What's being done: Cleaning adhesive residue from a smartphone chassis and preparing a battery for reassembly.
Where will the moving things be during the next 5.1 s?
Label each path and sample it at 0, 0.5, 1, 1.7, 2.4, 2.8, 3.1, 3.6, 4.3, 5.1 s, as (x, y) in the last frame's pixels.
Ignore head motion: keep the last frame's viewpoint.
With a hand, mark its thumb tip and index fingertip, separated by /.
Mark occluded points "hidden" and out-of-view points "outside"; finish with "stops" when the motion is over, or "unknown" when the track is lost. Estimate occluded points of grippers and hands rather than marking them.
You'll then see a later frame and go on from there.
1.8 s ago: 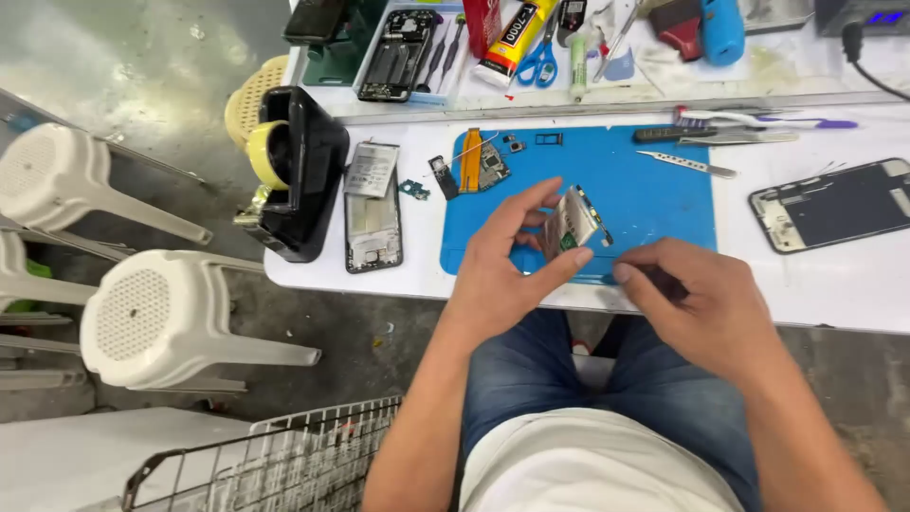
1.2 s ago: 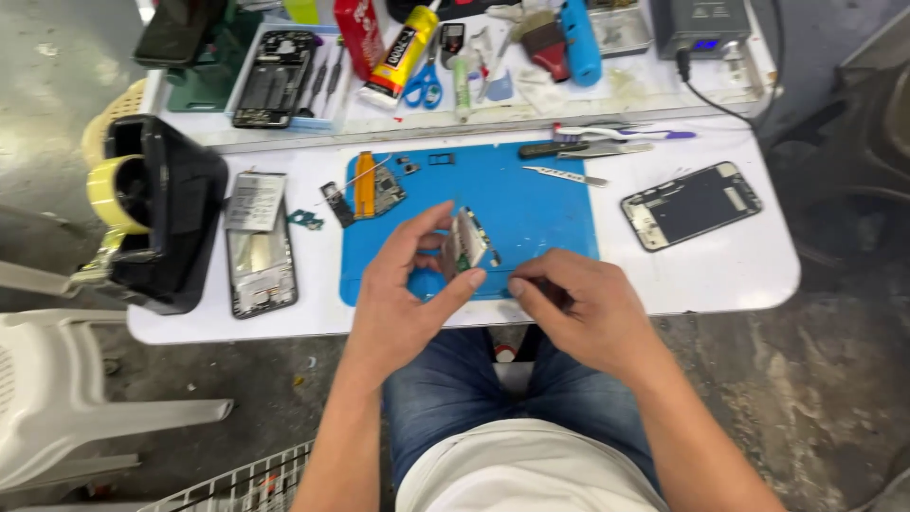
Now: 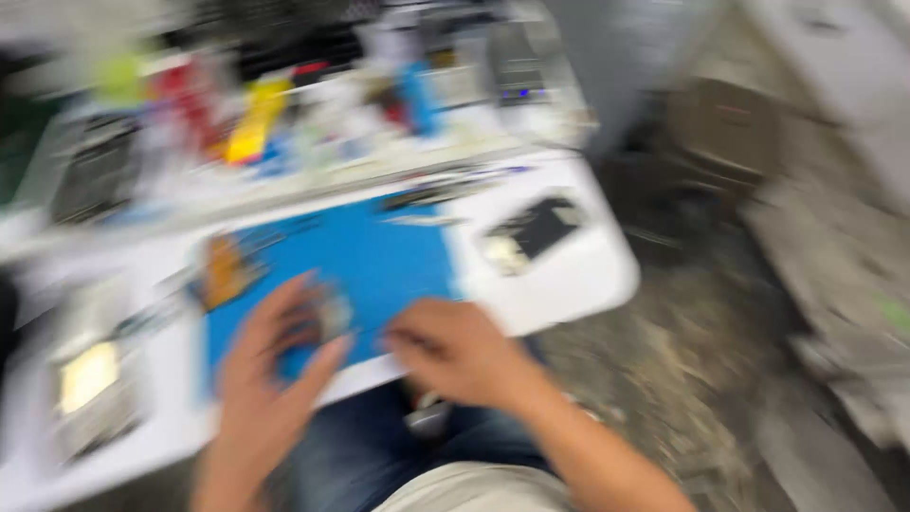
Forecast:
white phone battery with green label: (327, 316) (397, 296) (378, 297) (386, 303) stops
left hand: (347, 348)/(311, 282) (415, 323)/(371, 261) (393, 319)/(355, 258) outside outside outside outside outside outside outside
right hand: (391, 345)/(388, 344) (446, 344)/(448, 329) outside (328, 462)/(317, 455) (471, 286)/(460, 286) (464, 297)/(455, 298) (469, 298)/(461, 299) (476, 288)/(467, 286) (477, 287)/(465, 285) (277, 489)/(226, 462)

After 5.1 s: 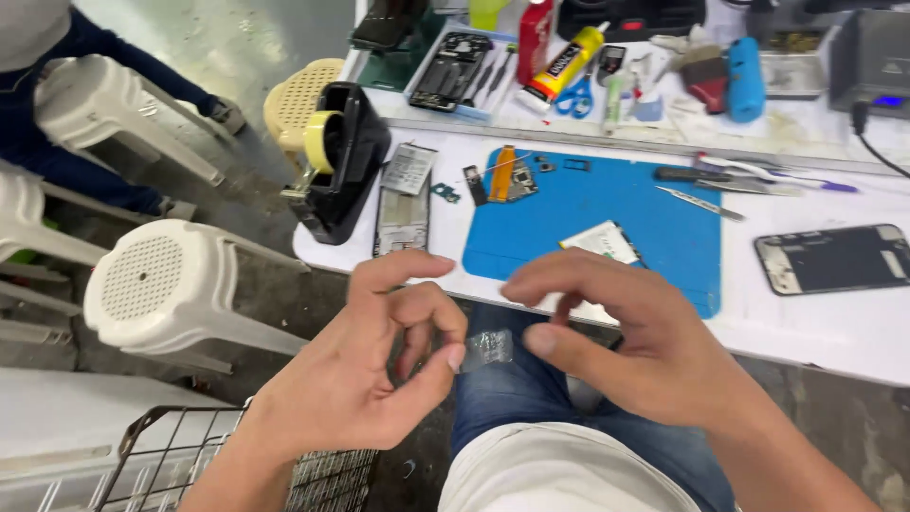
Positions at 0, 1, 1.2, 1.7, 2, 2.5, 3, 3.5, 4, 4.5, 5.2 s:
white phone battery with green label: (600, 247) (600, 247) (606, 243) (617, 253) (646, 308) (646, 317) (651, 326) (644, 328) (639, 330) (638, 331) (651, 342)
piece of clear tape: (488, 348) (729, 322) (759, 319) (714, 288) (698, 297) (696, 304) (697, 309) (689, 314) (686, 314) (687, 310) (696, 320)
left hand: (454, 355)/(441, 291) (586, 297)/(607, 235) (604, 267)/(594, 220) (638, 253)/(632, 243) (675, 304)/(677, 303) (677, 311)/(685, 308) (686, 319)/(693, 319) (678, 320)/(685, 321) (673, 323)/(679, 322) (676, 322)/(685, 324) (693, 331)/(702, 335)
right hand: (536, 329)/(506, 293) (717, 349)/(699, 340) (787, 338)/(777, 339) (741, 294)/(733, 300) (720, 298)/(716, 302) (712, 306)/(708, 314) (709, 313)/(704, 319) (704, 319)/(700, 324) (698, 319)/(697, 325) (688, 325)/(699, 322) (706, 343)/(719, 300)

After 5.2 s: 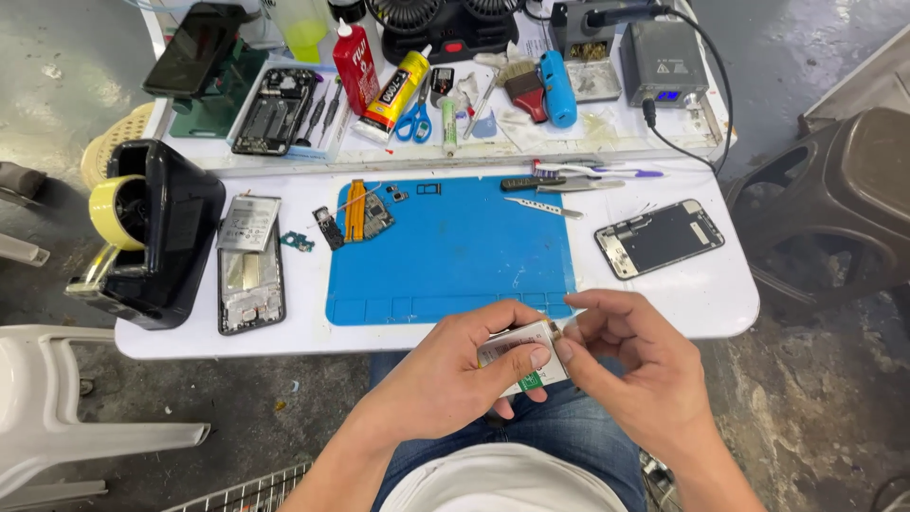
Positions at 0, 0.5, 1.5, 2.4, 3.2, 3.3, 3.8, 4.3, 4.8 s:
white phone battery with green label: (520, 358) (523, 366) (524, 365) (526, 369) (534, 322) (527, 305) (500, 295) (515, 293) (523, 298)
piece of clear tape: (555, 326) (556, 330) hidden (565, 347) (536, 282) (528, 266) (508, 256) (529, 268) (538, 282)
left hand: (544, 347)/(558, 344) (543, 352)/(560, 348) (549, 348)/(549, 353) (543, 363)/(551, 357) (512, 290)/(525, 287) (504, 272)/(513, 271) (484, 251)/(491, 256) (508, 279)/(521, 261) (512, 281)/(532, 265)
right hand: (567, 347)/(570, 302) (570, 361)/(571, 306) (565, 352)/(568, 308) (606, 347)/(591, 307) (556, 303)/(560, 288) (544, 287)/(548, 271) (530, 272)/(524, 266) (540, 296)/(542, 259) (548, 281)/(546, 291)

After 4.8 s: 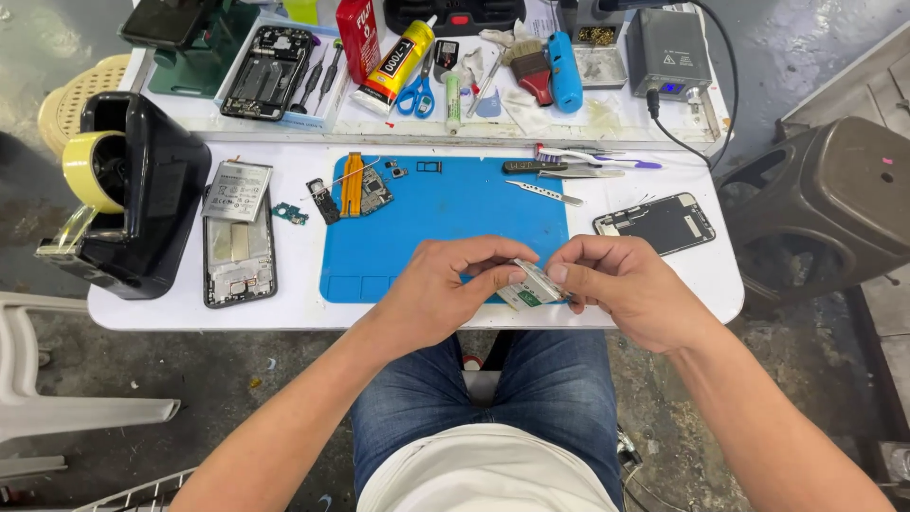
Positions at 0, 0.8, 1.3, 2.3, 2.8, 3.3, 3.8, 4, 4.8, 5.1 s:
white phone battery with green label: (526, 286) (516, 302) (523, 319) (528, 332) (525, 327) (524, 329) (523, 333) (523, 339) (519, 332) (529, 295)
left hand: (519, 268)/(539, 253) (525, 281)/(542, 253) (532, 306)/(556, 284) (538, 306)/(563, 282) (549, 313)/(560, 293) (549, 311)/(554, 300) (556, 317)/(560, 311) (557, 323)/(563, 323) (546, 318)/(554, 308) (545, 296)/(551, 284)
right hand: (550, 270)/(547, 280) (550, 287)/(552, 294) (555, 311)/(555, 318) (572, 343)/(563, 312) (574, 346)/(564, 300) (578, 335)/(567, 327) (566, 340)/(564, 346) (573, 356)/(569, 335) (568, 361)/(585, 282) (567, 313)/(570, 307)

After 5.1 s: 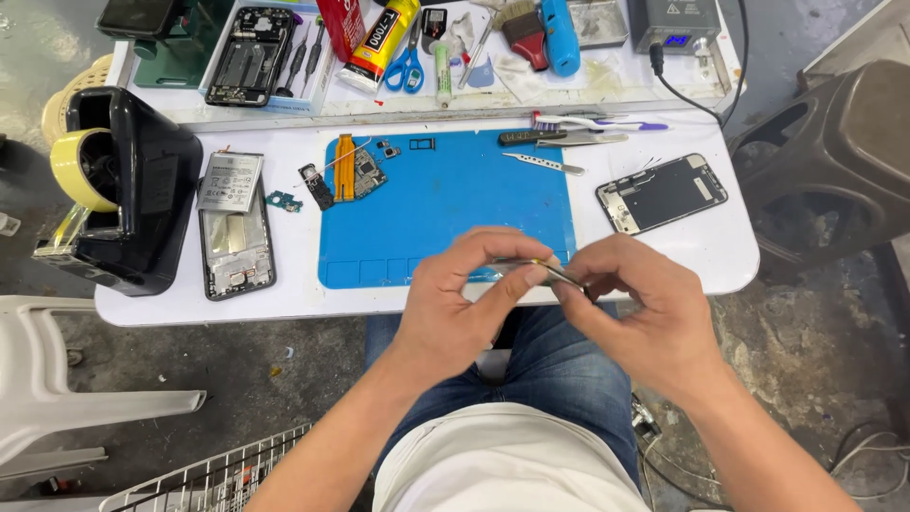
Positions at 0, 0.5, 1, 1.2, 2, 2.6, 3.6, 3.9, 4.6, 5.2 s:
white phone battery with green label: (523, 272) (503, 209) (508, 214) (512, 225) (532, 239) (541, 234) (507, 274) (516, 281) (498, 268) (482, 242)
left hand: (539, 272)/(545, 258) (493, 224)/(490, 225) (499, 253)/(508, 223) (498, 267)/(506, 243) (521, 294)/(519, 274) (523, 279)/(525, 259) (515, 257)/(526, 258) (514, 253)/(532, 251) (501, 256)/(509, 244) (483, 231)/(490, 210)
right hand: (565, 288)/(568, 282) (532, 234)/(528, 225) (531, 248)/(531, 254) (533, 261)/(531, 266) (554, 298)/(563, 274) (559, 269)/(565, 246) (543, 264)/(538, 267) (549, 262)/(546, 273) (545, 256)/(546, 270) (575, 240)/(566, 233)

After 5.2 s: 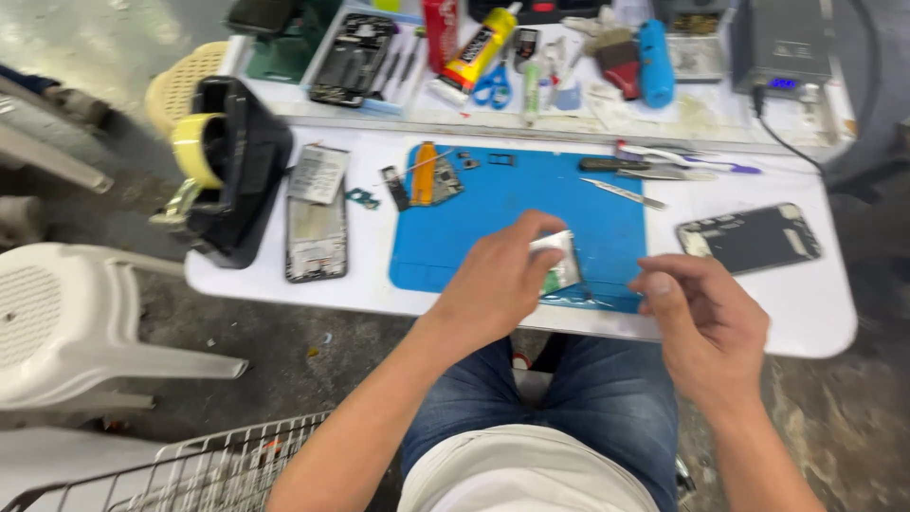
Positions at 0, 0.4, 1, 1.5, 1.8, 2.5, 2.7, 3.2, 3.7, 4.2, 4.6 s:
piece of clear tape: hidden hidden (179, 199) (154, 203) (160, 233) (407, 342) (522, 336) (566, 288) (601, 256) (593, 257) (592, 259)
left hand: (558, 252)/(565, 231) (320, 253)/(305, 223) (165, 197)/(170, 214) (137, 201)/(143, 212) (130, 234)/(97, 232) (382, 350)/(336, 339) (493, 345)/(461, 316) (554, 297)/(517, 254) (561, 284)/(541, 225) (566, 271)/(571, 231) (566, 270)/(571, 227)
right hand: (658, 275)/(645, 266) (662, 272)/(652, 269) (661, 283)/(646, 286) (667, 274)/(655, 276) (669, 271)/(657, 275) (561, 337)/(547, 324) (547, 332)/(536, 308) (586, 302)/(587, 283) (604, 236)/(597, 239) (599, 240)/(593, 204) (597, 241)/(593, 205)

